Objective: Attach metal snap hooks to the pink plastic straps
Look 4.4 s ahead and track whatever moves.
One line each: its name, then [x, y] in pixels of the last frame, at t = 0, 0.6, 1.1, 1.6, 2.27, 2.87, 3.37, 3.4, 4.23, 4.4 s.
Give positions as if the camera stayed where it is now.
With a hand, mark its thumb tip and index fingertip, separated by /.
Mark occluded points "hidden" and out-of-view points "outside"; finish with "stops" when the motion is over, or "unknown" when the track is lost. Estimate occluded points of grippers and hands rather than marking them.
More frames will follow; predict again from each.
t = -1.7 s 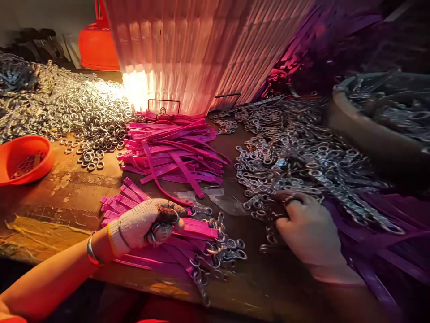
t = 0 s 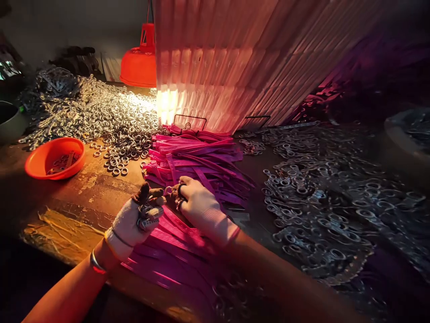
pink plastic strap: [173, 172] [169, 193] [175, 224] [193, 248] [195, 245] [204, 253] [211, 237] [211, 237] hidden hidden
metal snap hook: [169, 193] [176, 214] [186, 216] [204, 220] [210, 221] [218, 232] hidden hidden hidden hidden
metal snap hook: hidden hidden hidden hidden hidden hidden [288, 233] [284, 231] [210, 232] [219, 229]
handful of metal rings: [146, 218] [150, 210] [156, 222] hidden hidden hidden hidden hidden hidden [194, 251]
left hand: [157, 191]/[159, 196] [161, 184]/[158, 185] [175, 193]/[171, 202] [200, 205]/[193, 223] [203, 225]/[205, 236] [198, 240]/[203, 246] [185, 206]/[193, 213] [190, 205]/[199, 215] [229, 229]/[230, 229] [226, 225]/[224, 235]
right hand: [177, 196]/[176, 200] [178, 217]/[175, 224] [195, 226]/[184, 226] [223, 238]/[217, 238] [226, 238]/[216, 233] [231, 254]/[227, 251] [305, 254]/[290, 245] [311, 253]/[296, 245] [223, 242]/[203, 224] [228, 236]/[214, 216]

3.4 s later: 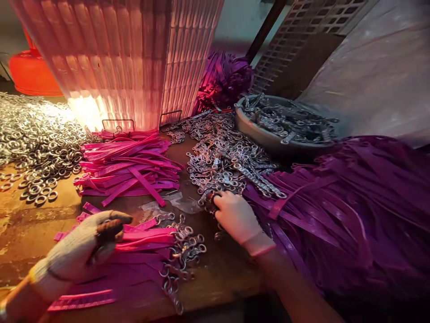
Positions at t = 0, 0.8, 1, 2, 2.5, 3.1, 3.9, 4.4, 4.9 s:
pink plastic strap: [148, 186] [148, 186] [148, 186] [148, 186] [144, 195] [137, 209] [139, 201] [126, 228] [133, 228]
metal snap hook: [204, 201] [140, 230] [146, 224] [163, 217] [179, 208] [152, 230] [153, 237] [173, 229] hidden
left hand: [115, 213]/[129, 218] [149, 221]/[156, 220] [147, 219]/[152, 227] [152, 213]/[153, 222] unknown
right hand: [219, 210]/[212, 208] [154, 233]/[134, 225] [155, 226]/[140, 214] [173, 232]/[166, 230] [188, 220]/[173, 210] [177, 248]/[165, 250] [166, 247]/[164, 245] [184, 236]/[184, 232] [206, 198]/[202, 201]

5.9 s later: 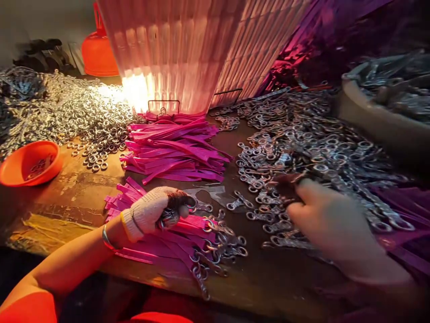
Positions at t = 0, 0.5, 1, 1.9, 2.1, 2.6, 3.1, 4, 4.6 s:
pink plastic strap: hidden hidden hidden [168, 148] [159, 157] [150, 207] [164, 235] [160, 234] [172, 239]
metal snap hook: [277, 187] [188, 200] [184, 199] [181, 158] [171, 177] [164, 245] [182, 200] [189, 206] [210, 249]
handful of metal rings: [169, 218] hidden hidden hidden hidden [138, 190] hidden hidden hidden
left hand: [189, 196]/[191, 210] [187, 200]/[181, 213] [176, 196]/[170, 204] [153, 204]/[153, 207] [158, 178]/[161, 186] [153, 169]/[151, 178] [178, 198]/[169, 211] [179, 214]/[179, 222] unknown
right hand: [288, 198]/[265, 190] [194, 207]/[178, 186] [191, 210]/[185, 207] [185, 160]/[183, 160] [172, 175]/[174, 183] [171, 235]/[160, 238] [193, 211]/[186, 210] [201, 222]/[200, 218] [256, 200]/[248, 199]

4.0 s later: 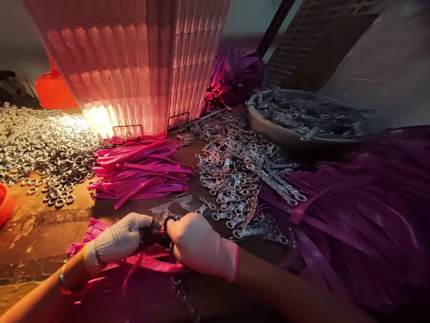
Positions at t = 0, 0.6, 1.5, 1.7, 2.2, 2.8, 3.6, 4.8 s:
pink plastic strap: [138, 263] [150, 265] [150, 265] [150, 265] [150, 265] [150, 265] [150, 265] hidden
pink plastic strap: hidden hidden hidden hidden hidden [138, 167] [128, 246] [142, 245]
metal snap hook: [163, 224] [190, 264] [190, 264] [190, 264] [190, 264] hidden hidden hidden
metal snap hook: hidden [205, 200] [159, 221] [157, 224] [166, 219] [153, 174] [133, 218] [147, 222]
right hand: [175, 238]/[175, 234] [218, 205]/[213, 205] [167, 221]/[162, 206] [169, 225]/[158, 208] [184, 231]/[173, 229] [159, 180]/[154, 177] [152, 218]/[139, 220] [165, 225]/[152, 219]

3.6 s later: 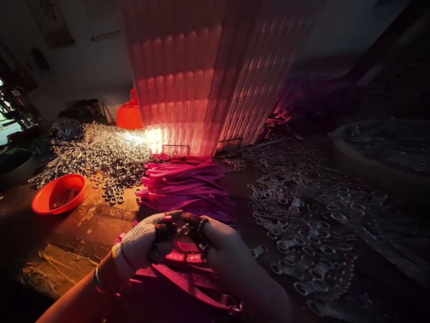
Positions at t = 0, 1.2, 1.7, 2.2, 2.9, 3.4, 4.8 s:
pink plastic strap: [173, 256] [183, 261] [184, 279] [179, 278] [198, 296] stops
metal snap hook: [184, 230] [194, 239] [192, 247] [227, 293] [236, 309] stops
metal snap hook: hidden hidden hidden hidden hidden [196, 265] [188, 242]
handful of metal rings: hidden hidden hidden hidden [173, 261] [183, 281] [167, 268]
left hand: [177, 223]/[181, 219] [194, 240]/[191, 252] [188, 255]/[188, 263] unknown
right hand: [200, 237]/[187, 235] [210, 250]/[196, 239] [207, 263]/[201, 261] [237, 267]/[229, 260] unknown

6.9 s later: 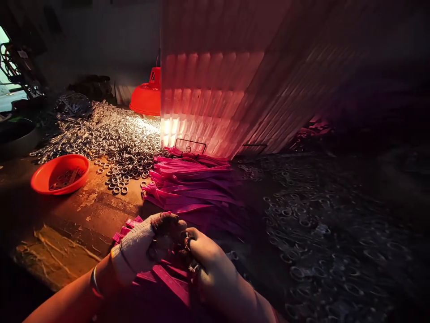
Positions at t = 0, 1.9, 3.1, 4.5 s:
pink plastic strap: [168, 278] [181, 284] hidden hidden
pink plastic strap: hidden hidden [153, 225] [172, 260]
metal snap hook: [186, 240] [223, 298] hidden hidden
left hand: [174, 217]/[178, 224] [152, 231]/[156, 229] [201, 269]/[210, 244] [205, 193]/[205, 194]
right hand: [186, 252]/[178, 253] [235, 294]/[234, 291] [223, 285]/[200, 245] [214, 276]/[206, 266]

